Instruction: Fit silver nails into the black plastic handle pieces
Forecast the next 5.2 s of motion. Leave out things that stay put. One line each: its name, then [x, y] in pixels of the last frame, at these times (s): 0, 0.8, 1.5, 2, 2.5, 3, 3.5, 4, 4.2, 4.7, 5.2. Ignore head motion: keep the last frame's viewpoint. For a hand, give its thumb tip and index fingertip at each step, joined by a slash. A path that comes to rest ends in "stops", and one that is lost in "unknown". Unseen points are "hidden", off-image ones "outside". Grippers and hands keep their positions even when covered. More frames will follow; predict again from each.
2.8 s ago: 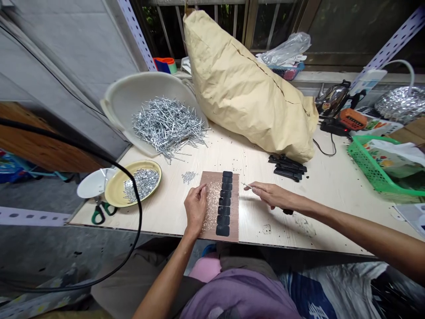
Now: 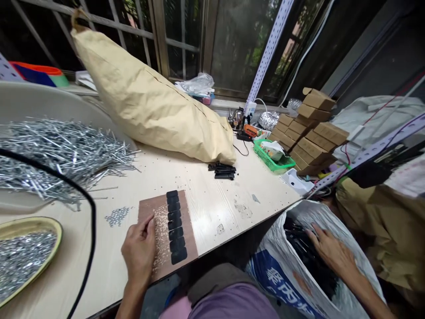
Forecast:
bunch of black plastic handles: [223, 171] [206, 168] [179, 187] [163, 199] [160, 194] [159, 188] [161, 184] [147, 187] [147, 189] [109, 209] [92, 213]
black plastic handle: hidden hidden [191, 172] [191, 172] [189, 162] hidden hidden hidden hidden hidden hidden
black plastic handle: hidden hidden [201, 167] [201, 167] [201, 168] [201, 168] [163, 177] hidden hidden hidden hidden
black plastic handle: hidden hidden [209, 165] [209, 165] [209, 165] [209, 165] [209, 165] [203, 171] [165, 177] hidden hidden
left hand: [156, 221]/[154, 214] [154, 221]/[154, 216] [174, 181]/[181, 182] [164, 189]/[166, 186] [166, 187]/[165, 181] [171, 184]/[170, 180] [173, 180]/[172, 180] [164, 186]/[161, 181] [161, 187]/[164, 184] [129, 199]/[132, 200] [107, 204]/[116, 206]
right hand: [313, 224]/[313, 220] [206, 180]/[207, 175] [182, 186]/[187, 190] [180, 199]/[164, 187] [187, 164]/[186, 160] [200, 167]/[201, 167] [175, 177]/[169, 175] [206, 177]/[206, 175] [175, 183]/[174, 179] [139, 192]/[135, 196] [144, 171]/[143, 172]

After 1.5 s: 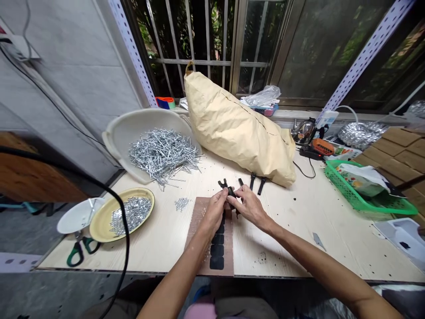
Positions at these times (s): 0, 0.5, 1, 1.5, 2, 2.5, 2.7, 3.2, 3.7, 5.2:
bunch of black plastic handles: [230, 195] [215, 201] [213, 195] [213, 190] [215, 187] [205, 187] [205, 189] [180, 195] [171, 194] [185, 204]
black plastic handle: [241, 183] [241, 183] [242, 172] hidden hidden hidden hidden hidden hidden hidden
black plastic handle: [252, 181] [252, 181] [252, 180] [251, 180] [218, 181] hidden hidden hidden hidden hidden
black plastic handle: [262, 185] [262, 185] [262, 185] [262, 185] [262, 185] [253, 183] [220, 182] hidden hidden hidden
silver nail: hidden hidden hidden hidden hidden hidden hidden hidden [199, 168] [192, 185]
left hand: [226, 188]/[231, 190] [216, 192]/[218, 189] [218, 190]/[218, 184] [223, 189]/[222, 185] [225, 185]/[224, 185] [217, 189]/[215, 184] [215, 190]/[217, 187] [192, 192]/[193, 193] [179, 190]/[183, 193] [194, 201]/[192, 198]
right hand: [232, 194]/[235, 199] [227, 206]/[217, 190] [239, 173]/[239, 169] [250, 178]/[251, 178] [227, 184]/[223, 180] [255, 190]/[255, 188] [226, 188]/[225, 184] [199, 188]/[195, 190] [204, 170]/[203, 171] [196, 184]/[196, 182]

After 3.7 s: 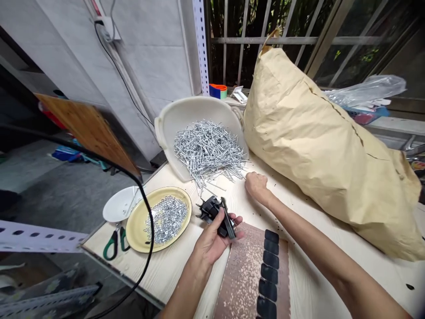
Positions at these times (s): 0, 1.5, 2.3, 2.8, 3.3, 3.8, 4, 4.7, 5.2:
bunch of black plastic handles: [216, 215] [239, 243] [212, 221] [222, 232] [203, 219] [221, 217] [220, 222] [207, 219] [209, 218]
silver nail: [244, 176] [263, 232] hidden hidden hidden hidden hidden hidden hidden
silver nail: hidden hidden [242, 181] [235, 209] hidden hidden hidden hidden hidden
left hand: [226, 210]/[228, 213] [250, 243]/[246, 235] [225, 228]/[219, 218] [230, 237]/[227, 230] [222, 228]/[219, 218] [231, 230]/[229, 224] [233, 233]/[231, 228] [221, 229]/[218, 222] [224, 227]/[220, 227]
right hand: [251, 181]/[248, 180] [273, 237]/[267, 225] [249, 182]/[247, 183] [235, 208]/[229, 192] [223, 189]/[223, 192] [239, 205]/[238, 202] [228, 214]/[234, 214] [198, 200]/[192, 196] [206, 185]/[204, 187]

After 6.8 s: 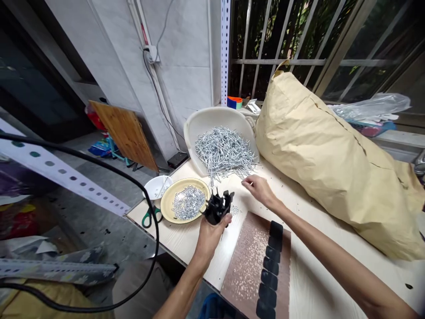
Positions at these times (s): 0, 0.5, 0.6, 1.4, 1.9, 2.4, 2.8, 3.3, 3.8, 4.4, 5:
bunch of black plastic handles: [217, 207] [216, 200] [217, 197] [247, 192] [254, 191] [265, 174] [273, 164] [270, 160] [263, 161] [264, 163] [243, 158]
silver nail: hidden [219, 179] [222, 178] [257, 178] hidden hidden hidden hidden hidden hidden hidden
left hand: [232, 214]/[230, 214] [229, 206]/[226, 208] [230, 204]/[227, 206] [253, 205]/[249, 205] [265, 202]/[259, 200] [277, 176]/[272, 172] [278, 169]/[272, 165] [275, 164]/[270, 165] [270, 160]/[267, 158] [273, 164]/[269, 161] [262, 158]/[255, 167]
right hand: [243, 181]/[242, 183] [220, 178]/[223, 176] [228, 178]/[228, 177] [263, 173]/[254, 175] [266, 172]/[260, 148] [278, 170]/[268, 165] [282, 160]/[273, 160] [275, 158]/[268, 157] [271, 161]/[267, 156] [272, 170]/[270, 161] [284, 168]/[282, 166]

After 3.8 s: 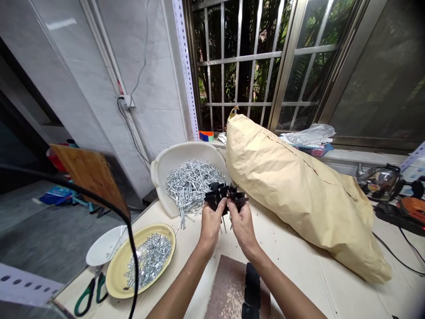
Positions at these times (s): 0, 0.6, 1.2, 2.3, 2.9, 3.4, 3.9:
bunch of black plastic handles: [224, 198] [226, 199] [201, 199] [224, 204] [238, 222] [237, 227] [237, 227]
left hand: [229, 197]/[229, 193] [233, 200]/[232, 196] [220, 196]/[216, 206] [237, 219]/[234, 211] [237, 228]/[241, 217] [250, 232]/[264, 215] [265, 308]/[280, 280]
right hand: [231, 197]/[229, 191] [235, 206]/[234, 195] [242, 203]/[244, 200] [224, 209]/[225, 189] [256, 222]/[255, 214] [265, 216]/[262, 219] unknown

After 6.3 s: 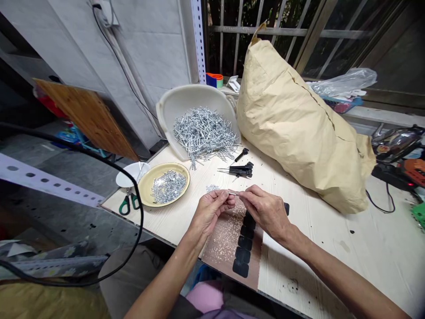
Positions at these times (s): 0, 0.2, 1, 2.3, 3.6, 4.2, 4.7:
black plastic handle with nail: [266, 203] [270, 203] [266, 207] [261, 207] [273, 214] [280, 233] [287, 209]
left hand: [230, 194]/[231, 194] [233, 194]/[234, 196] [234, 195]/[235, 198] [232, 195]/[231, 197] [242, 202]/[241, 204] [234, 212]/[233, 204] [233, 213]/[233, 203]
right hand: [244, 199]/[237, 194] [246, 200]/[239, 196] [244, 201]/[245, 203] [240, 199]/[240, 201] [255, 209]/[251, 207] [265, 222]/[260, 223] [269, 220]/[263, 221]

